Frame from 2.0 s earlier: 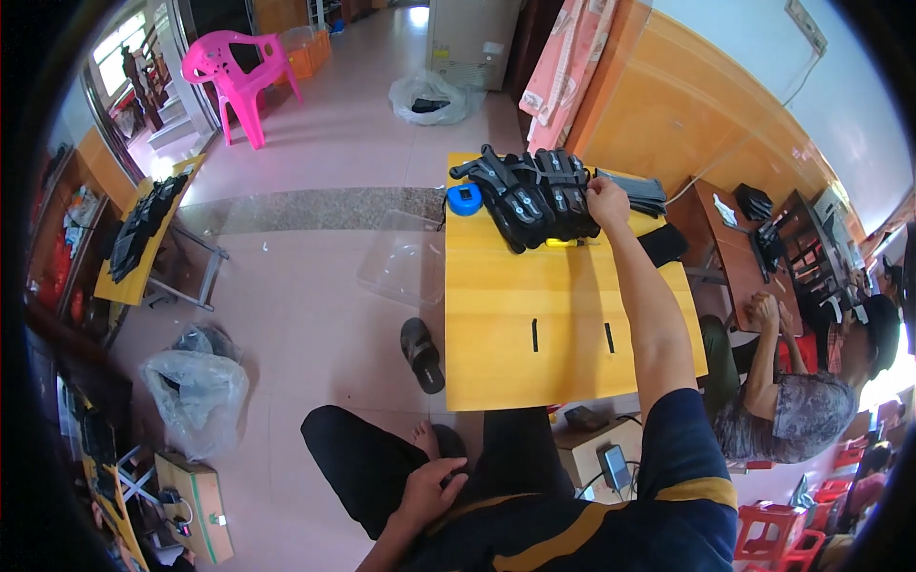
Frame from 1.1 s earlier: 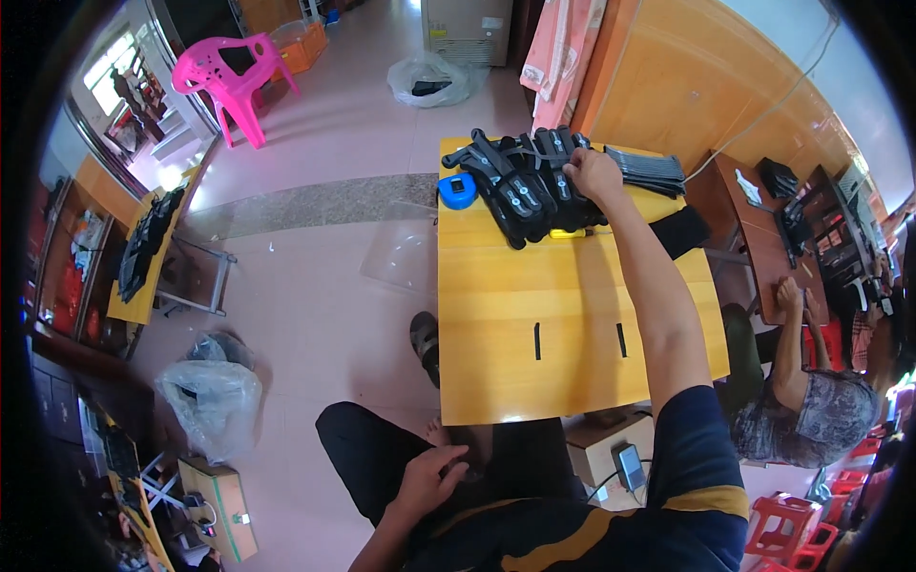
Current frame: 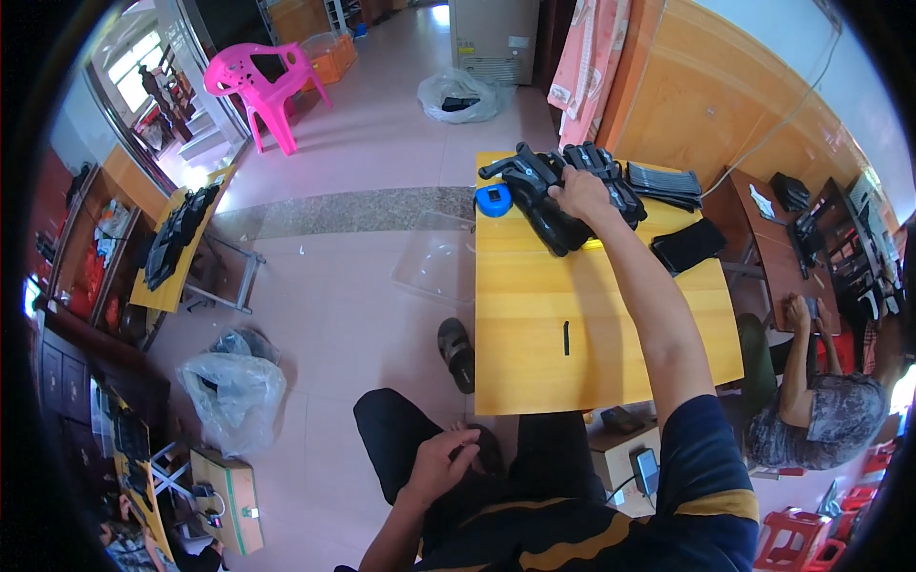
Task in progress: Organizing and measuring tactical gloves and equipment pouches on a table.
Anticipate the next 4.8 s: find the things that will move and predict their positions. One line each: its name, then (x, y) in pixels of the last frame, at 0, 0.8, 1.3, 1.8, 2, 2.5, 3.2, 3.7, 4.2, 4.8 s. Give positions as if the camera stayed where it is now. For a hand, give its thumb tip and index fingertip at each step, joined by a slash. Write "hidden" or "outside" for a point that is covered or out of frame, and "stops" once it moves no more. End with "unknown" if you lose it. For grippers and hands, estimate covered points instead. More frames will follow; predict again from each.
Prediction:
large bundle of black and gray pouches: (544, 207) (579, 189) (522, 233) (492, 261) (493, 261) (489, 272) (475, 259) (345, 265) (367, 377) (462, 408)
bundle of black pouches with gray tie: (604, 183) (576, 138) (578, 201) (559, 215) (549, 218) (544, 219) (551, 223) (582, 210) (583, 217) (583, 217)
yellow-handled screwdriver: (593, 243) (593, 243) (593, 243) (593, 243) (593, 243) (593, 243) (593, 243) (593, 243) (693, 313) (689, 318)
left hand: (475, 449)/(476, 433) (477, 447)/(481, 432) (499, 300)/(456, 262) (519, 257)/(472, 238) (504, 250)/(472, 235) (489, 263)/(468, 244) (462, 236)/(452, 224) (297, 267)/(324, 234) (316, 389)/(345, 344) (417, 410)/(446, 375)
right hand: (550, 190)/(568, 178) (597, 156)/(592, 168) (552, 228)/(564, 214) (524, 277)/(532, 255) (551, 259)/(558, 229) (542, 252)/(548, 220) (557, 246)/(565, 217) (586, 236)/(596, 208) (652, 246)/(660, 230) (647, 324)/(657, 302)

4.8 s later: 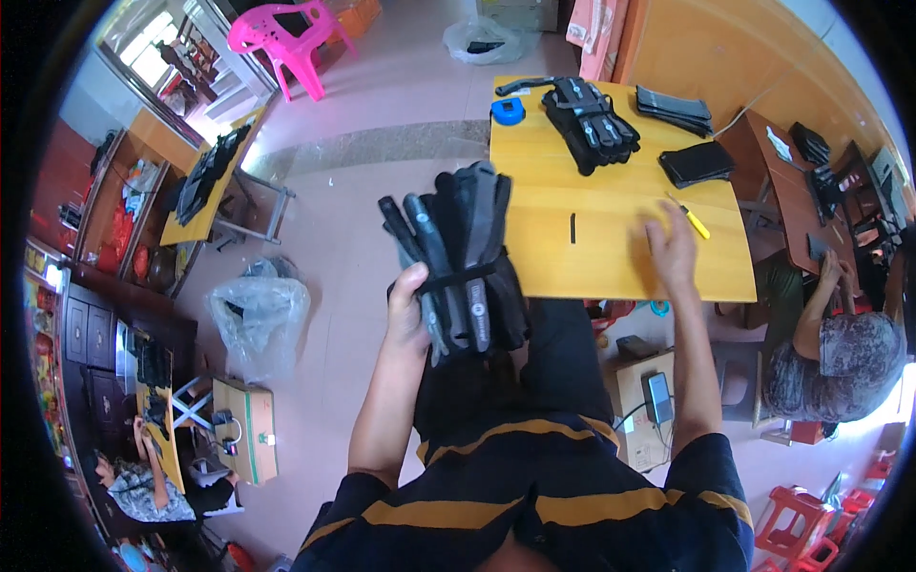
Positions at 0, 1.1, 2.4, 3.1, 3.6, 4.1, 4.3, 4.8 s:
large bundle of black and gray pouches: (461, 265) (581, 328) (559, 321) (556, 303) (579, 293) (577, 295) (575, 291) (564, 289)
left hand: (420, 266)/(451, 244) (555, 368)/(540, 311) (522, 351)/(521, 302) (520, 342)/(514, 300) (534, 317)/(546, 278) (539, 316)/(547, 268) (559, 318)/(546, 255) (541, 304)/(533, 270)
right hand: (653, 224)/(663, 204) (587, 314)/(551, 304) (573, 304)/(553, 301) (537, 346)/(587, 271) (603, 303)/(605, 264) (607, 305)/(599, 270) (604, 303)/(600, 270) (580, 309)/(609, 253)

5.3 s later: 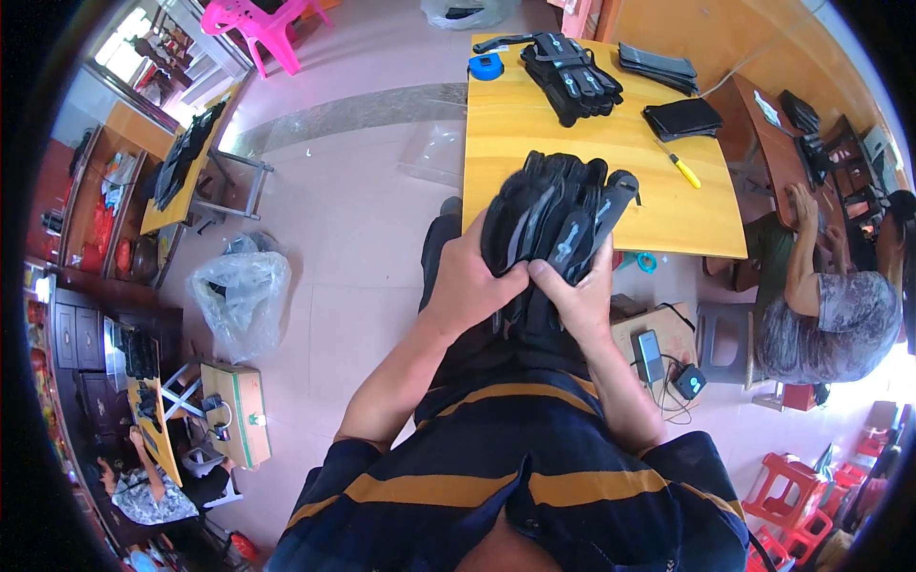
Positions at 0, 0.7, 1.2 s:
large bundle of black and gray pouches: (551, 236) (529, 277) (436, 188)
small bundle of black and gray pouches: hidden (598, 285) (666, 291)
left hand: (523, 259)/(509, 208) (490, 296)/(513, 238) (418, 189)/(436, 170)
right hand: (535, 264)/(580, 215) (601, 270)/(562, 237) (679, 273)/(637, 252)

